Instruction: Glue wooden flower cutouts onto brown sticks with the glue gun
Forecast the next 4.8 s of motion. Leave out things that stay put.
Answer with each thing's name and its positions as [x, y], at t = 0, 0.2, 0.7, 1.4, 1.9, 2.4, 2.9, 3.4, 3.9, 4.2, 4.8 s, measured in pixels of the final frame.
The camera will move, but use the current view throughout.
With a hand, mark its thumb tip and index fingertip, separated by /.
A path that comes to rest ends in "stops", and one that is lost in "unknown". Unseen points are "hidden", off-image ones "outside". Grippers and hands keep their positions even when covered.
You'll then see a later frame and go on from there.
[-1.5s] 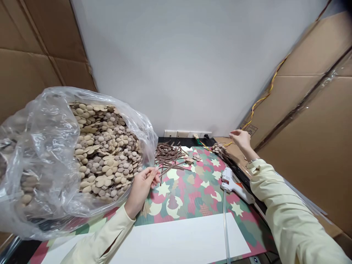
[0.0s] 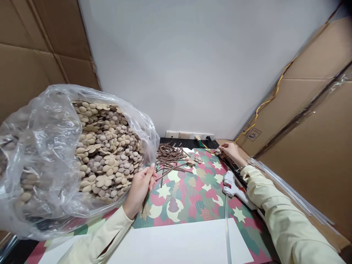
white hot glue gun: [234, 188] [234, 188] [234, 188] [234, 188] [234, 188] [234, 188] [231, 183] [232, 179] [211, 185] [202, 191] [203, 194]
wooden flower cutout: [191, 162] [191, 162] [191, 162] [191, 162] [191, 162] [191, 162] [194, 159] [192, 167] [166, 173] [163, 174] [166, 179]
left hand: [154, 166]/[157, 178] [155, 166]/[156, 178] [156, 167]/[156, 173] [155, 167]/[156, 173] [120, 156]/[113, 155] [166, 179]/[169, 178] [195, 164]/[193, 166] [192, 166]/[194, 168] [167, 174]/[164, 175] [162, 175]/[161, 172] [164, 177]/[164, 178]
right hand: [219, 146]/[220, 146] [224, 146]/[223, 146] [213, 157]/[216, 152] [222, 146]/[221, 145] [200, 161]/[202, 167] [252, 214]/[250, 199] [241, 195]/[237, 186] [239, 188]/[238, 182] [207, 192]/[201, 194] [195, 199]/[191, 207] [196, 201]/[191, 209]

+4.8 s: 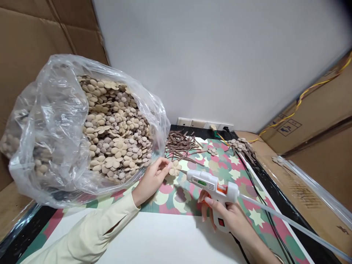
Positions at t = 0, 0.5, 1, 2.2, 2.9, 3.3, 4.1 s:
left hand: [172, 165]/[172, 167] [175, 167]/[176, 167] [177, 169]/[176, 168] [177, 170]/[177, 168] [177, 169]/[176, 167] [176, 167]/[174, 166] [178, 171]/[178, 170]
right hand: [207, 196]/[199, 203] [208, 197]/[200, 202] [204, 198]/[197, 203] [203, 200]/[206, 224] [203, 200]/[202, 221] [203, 201]/[204, 221] [206, 200]/[217, 228]

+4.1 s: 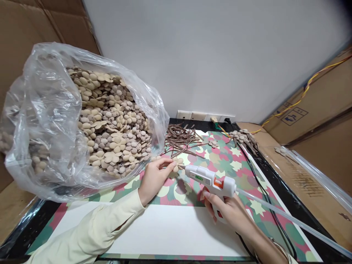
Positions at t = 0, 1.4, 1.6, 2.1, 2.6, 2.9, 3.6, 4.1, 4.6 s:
white hot glue gun: [212, 183] [239, 174] [251, 170] [247, 168] [260, 179] stops
wooden flower cutout: [177, 164] [173, 162] [173, 161] [162, 151] [160, 151] [174, 165] [178, 172] stops
thin brown stick: hidden hidden hidden hidden [181, 146] [180, 158] [182, 182] stops
left hand: [177, 163]/[177, 163] [173, 159]/[172, 160] [173, 161]/[172, 162] [161, 149]/[159, 149] [159, 149]/[158, 150] [171, 162]/[172, 162] [177, 169]/[178, 172] [176, 167]/[177, 168] [177, 167]/[176, 168]
right hand: [206, 192]/[217, 218] [227, 182]/[227, 191] [247, 178]/[253, 182] [241, 167]/[240, 164] [184, 148]/[185, 151] [183, 159]/[185, 161] [179, 174]/[186, 170] [189, 171]/[189, 175] [184, 178]/[184, 175]

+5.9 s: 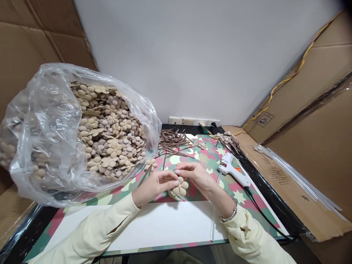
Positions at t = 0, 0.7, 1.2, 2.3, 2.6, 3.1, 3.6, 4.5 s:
wooden flower cutout: [180, 187] [179, 188] [179, 189] [179, 192] [178, 191] [173, 169] stops
thin brown stick: [179, 192] [181, 199] [181, 201] [177, 202] [176, 200] [177, 190] [177, 188] [170, 183]
left hand: [180, 184]/[180, 184] [181, 184]/[180, 187] [182, 185]/[180, 189] [184, 187]/[180, 193] [181, 186]/[180, 190] [171, 168]/[172, 167] [175, 171]/[176, 173] [172, 167]/[172, 165]
right hand: [178, 174]/[177, 172] [177, 172]/[179, 176] [177, 174]/[176, 178] [179, 175]/[181, 179] [180, 171]/[182, 175] [183, 177]/[183, 183] [179, 173]/[177, 177] [176, 175]/[179, 164]

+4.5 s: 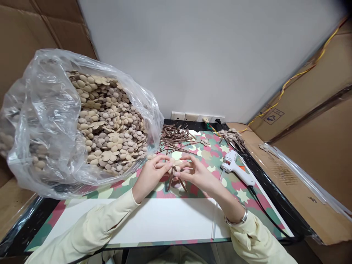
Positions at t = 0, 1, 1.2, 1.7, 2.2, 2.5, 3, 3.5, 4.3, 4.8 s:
left hand: [174, 163]/[174, 161] [175, 165]/[172, 167] [176, 167]/[173, 168] [175, 167]/[172, 168] [174, 166]/[172, 167] [175, 167]/[173, 168] [178, 169]/[177, 171] [174, 165]/[176, 164] [171, 160]/[177, 164] [175, 165]/[176, 165]
right hand: [178, 171]/[182, 160] [177, 176]/[178, 171] [178, 179]/[175, 173] [175, 177]/[173, 183] unknown

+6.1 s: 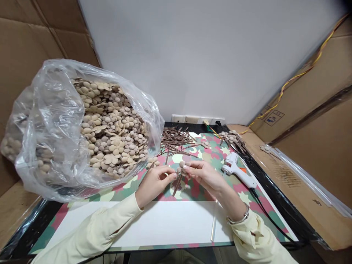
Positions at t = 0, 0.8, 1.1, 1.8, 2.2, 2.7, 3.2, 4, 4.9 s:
wooden flower cutout: [182, 168] [186, 169] [183, 172] [183, 180] [181, 180] [179, 177] [193, 178] [228, 127] hidden
thin brown stick: [177, 184] [180, 183] [173, 177] [171, 198] [173, 200] [175, 195] [175, 194] [235, 136] hidden
left hand: [177, 174]/[178, 179] [152, 151]/[151, 156] [155, 150]/[159, 159] [177, 184]/[179, 198] [180, 185]/[183, 191] [182, 181]/[183, 186] [176, 177]/[187, 191] [168, 162]/[175, 173] [166, 164]/[161, 178]
right hand: [185, 168]/[184, 173] [186, 167]/[184, 159] [186, 175]/[185, 172] [187, 183]/[188, 183] [185, 176]/[181, 171] [179, 175]/[177, 162] [196, 182]/[191, 175] [229, 124]/[229, 122] [155, 136]/[151, 137]

